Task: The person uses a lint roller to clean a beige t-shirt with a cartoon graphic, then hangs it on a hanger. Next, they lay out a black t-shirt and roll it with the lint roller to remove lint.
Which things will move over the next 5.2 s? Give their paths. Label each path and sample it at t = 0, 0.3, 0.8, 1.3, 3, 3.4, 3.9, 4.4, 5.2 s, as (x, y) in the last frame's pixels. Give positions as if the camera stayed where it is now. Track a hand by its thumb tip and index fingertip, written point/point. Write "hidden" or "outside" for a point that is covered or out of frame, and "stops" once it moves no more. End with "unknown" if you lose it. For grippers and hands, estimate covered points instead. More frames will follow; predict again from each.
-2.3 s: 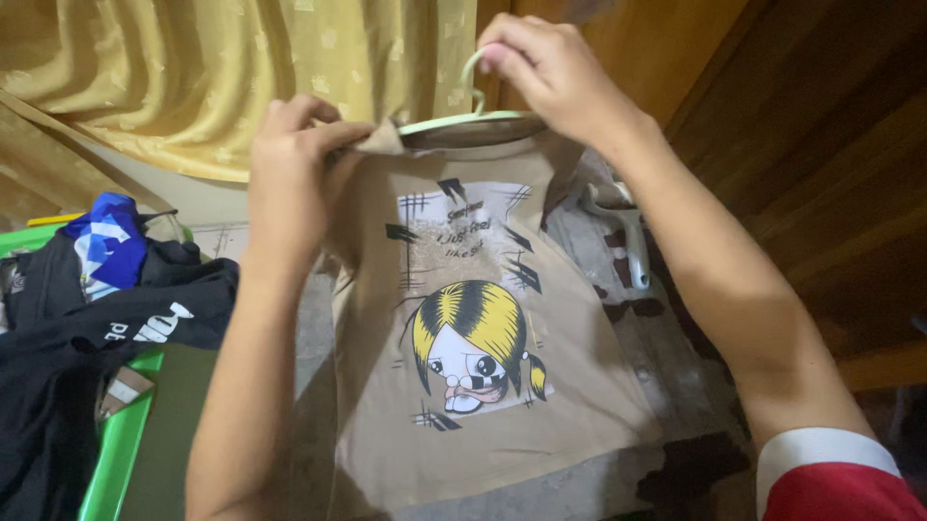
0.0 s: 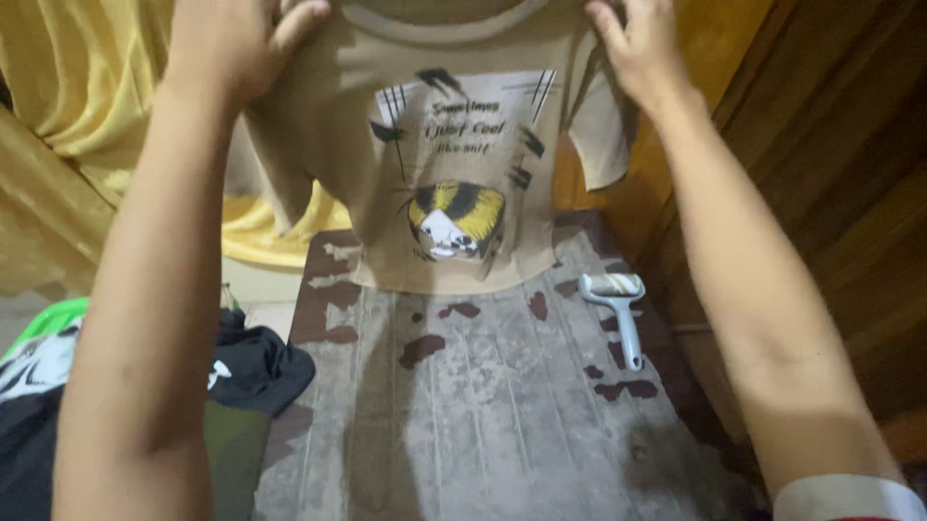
beige t-shirt with cartoon graphic: (452, 152) (444, 165) (449, 156) (467, 126) (637, 242) (846, 345) outside outside outside
left hand: (313, 19)/(271, 18) (310, 37)/(287, 43) (312, 12)/(279, 26) outside outside/(497, 3) (796, 17)/(757, 58) outside outside outside
right hand: (601, 9)/(605, 2) (581, 3)/outside outside outside outside outside outside outside outside

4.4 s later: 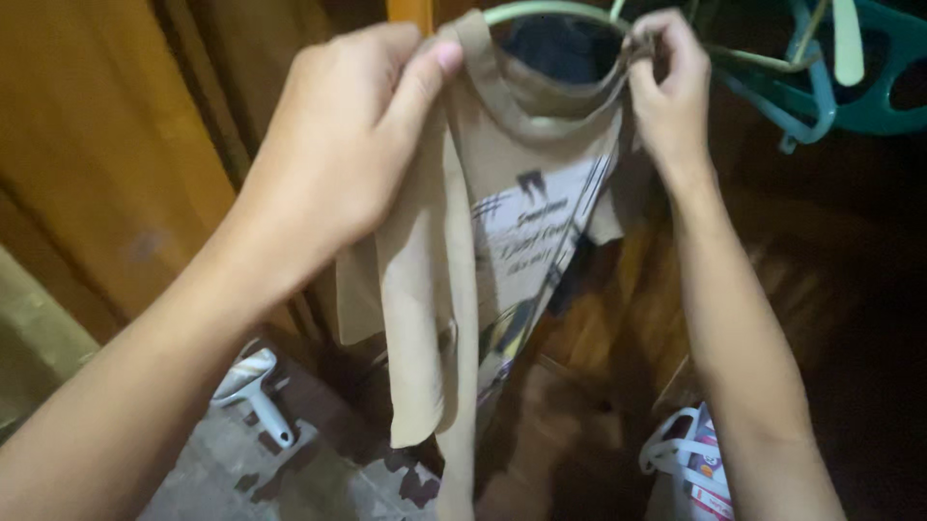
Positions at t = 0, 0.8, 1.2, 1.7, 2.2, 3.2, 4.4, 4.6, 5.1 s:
beige t-shirt with cartoon graphic: (492, 253) (560, 233) (587, 216) (608, 232) (553, 229) hidden hidden hidden hidden
light green plastic hanger: (558, 9) outside outside outside hidden hidden hidden hidden hidden
left hand: (457, 46)/(408, 104) outside/(605, 6) (641, 31)/(628, 24) (605, 201)/(589, 183) (506, 298)/(500, 269) outside outside outside unknown
right hand: (639, 56)/(633, 48) outside unknown

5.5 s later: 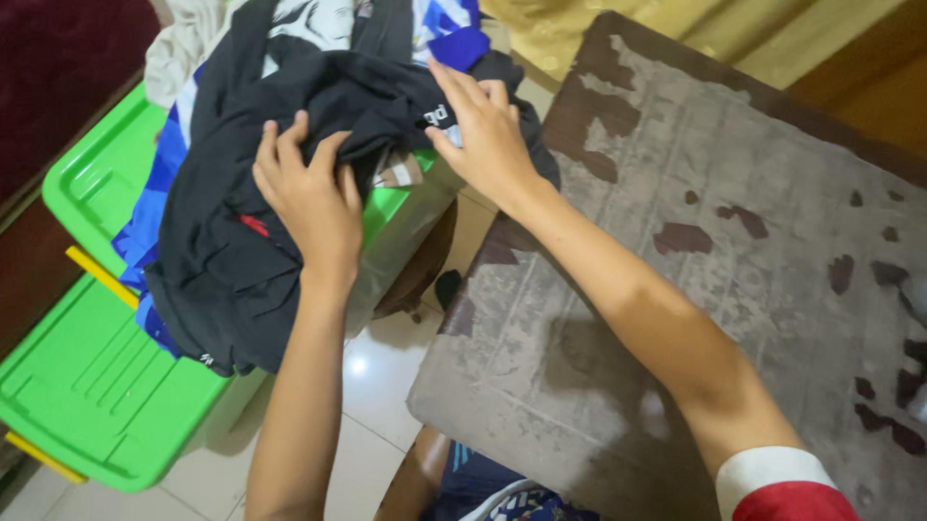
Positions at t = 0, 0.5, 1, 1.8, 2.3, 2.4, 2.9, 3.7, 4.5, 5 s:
black Point Blank t-shirt: (261, 195) (296, 184) (880, 225) outside outside outside outside (888, 339) (925, 367) (912, 275)
left hand: (344, 166)/(342, 136) (398, 153)/(402, 115) (872, 298)/(906, 211) outside (916, 136)/outside (879, 104)/(904, 60) (804, 244)/(773, 223) (871, 241)/(913, 231) outside (842, 66)/(853, 44)
right hand: (433, 139)/(432, 63) (503, 123)/(479, 94) (779, 179)/(733, 162) outside outside outside outside (902, 285)/(894, 241) (895, 330)/outside outside

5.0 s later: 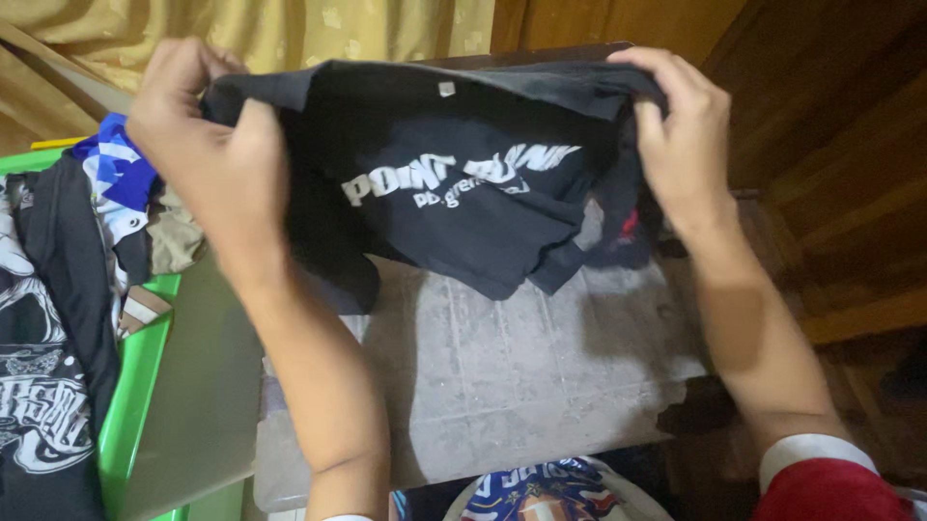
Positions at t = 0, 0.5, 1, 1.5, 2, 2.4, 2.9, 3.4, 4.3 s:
black Point Blank t-shirt: (463, 195) (492, 314) (446, 177) (435, 176) (445, 192) (448, 214) (446, 229) (436, 231) (452, 242)
left hand: (251, 116)/(235, 104) (342, 313)/(339, 310) (354, 98)/(314, 56) (434, 250)/(421, 208) (432, 260)/(390, 204) (461, 329)/(399, 207) (388, 295)/(369, 202) (389, 255)/(384, 215) (309, 327)/(329, 307)
right hand: (638, 96)/(614, 62) (632, 310)/(592, 319) (571, 48)/(578, 41) (521, 279)/(522, 251) (529, 271)/(512, 253) (560, 277)/(538, 255) (584, 272)/(568, 263) (506, 354)/(481, 298) (661, 342)/(618, 340)

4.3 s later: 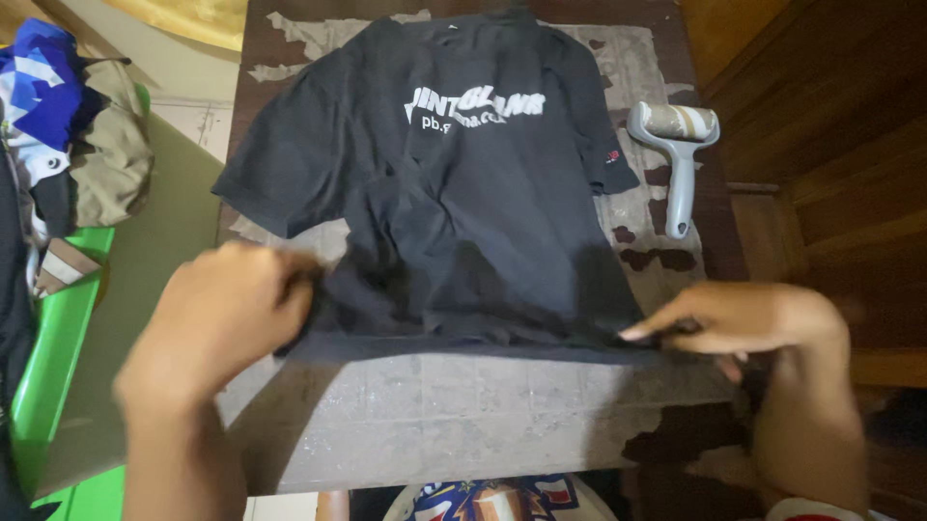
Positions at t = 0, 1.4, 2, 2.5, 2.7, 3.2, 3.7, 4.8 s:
left hand: (305, 288)/(328, 267) (444, 87)/(401, 33) (306, 91)/(267, 48) (432, 232)/(403, 156) (406, 340)/(360, 239) (326, 398)/(335, 341) (290, 435)/(292, 397) (220, 425)/(250, 386)
right hand: (676, 342)/(629, 332) (528, 159)/(535, 118) (528, 158)/(540, 110) (544, 154)/(544, 111) (569, 168)/(559, 140) (628, 337)/(627, 285) (684, 348)/(675, 311) (783, 353)/(778, 290)

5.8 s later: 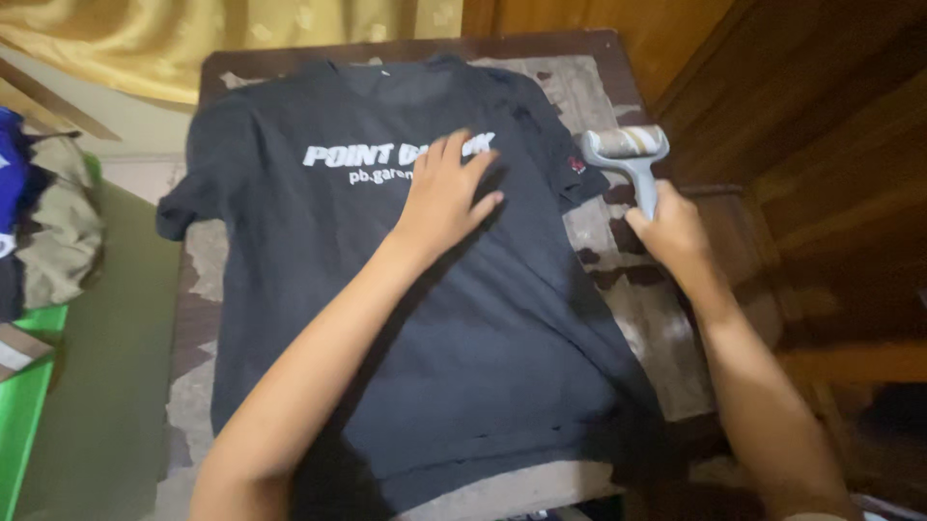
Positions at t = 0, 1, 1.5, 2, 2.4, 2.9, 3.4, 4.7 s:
black Point Blank t-shirt: (413, 282) (398, 269) (385, 275) (393, 277) (403, 275) (395, 274) (405, 268) (406, 279)
gray-blue lint roller: (633, 165) (702, 77) (692, 87) (721, 88) (739, 89) (690, 92) (673, 96) (682, 96)
left hand: (501, 201)/(496, 155) (554, 179)/(546, 149) (565, 122)/(573, 101) (578, 118)/(565, 80) (577, 112)/(564, 93) (575, 123)/(557, 107) (579, 134)/(577, 96) (557, 231)/(538, 158)
right hand: (629, 211)/(646, 192) (661, 131)/(687, 123) (646, 144)/(662, 134) (654, 136)/(676, 132) (669, 130)/(690, 130) (644, 133)/(660, 139) (631, 146)/(656, 136) (633, 142)/(659, 137)

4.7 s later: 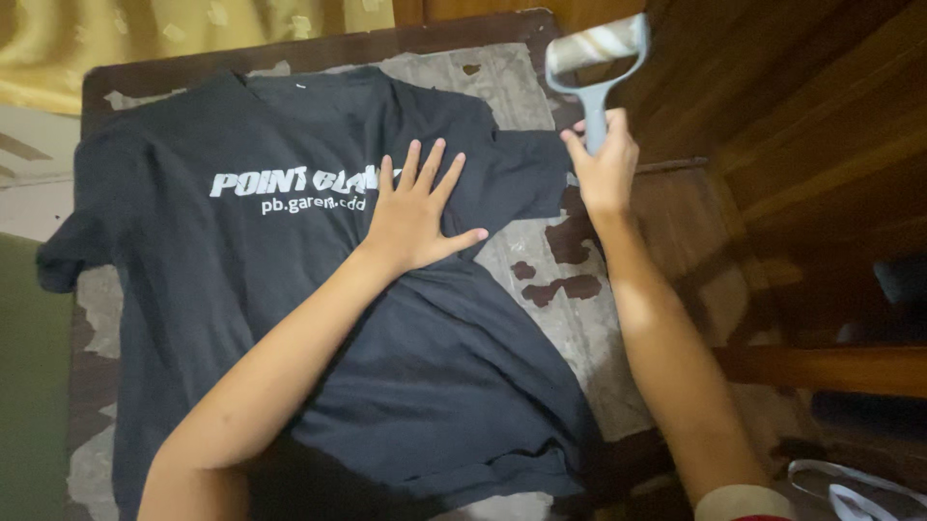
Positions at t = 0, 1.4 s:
gray-blue lint roller: (595, 84) (569, 97)
left hand: (483, 236)/(459, 155) (505, 175)/(476, 110)

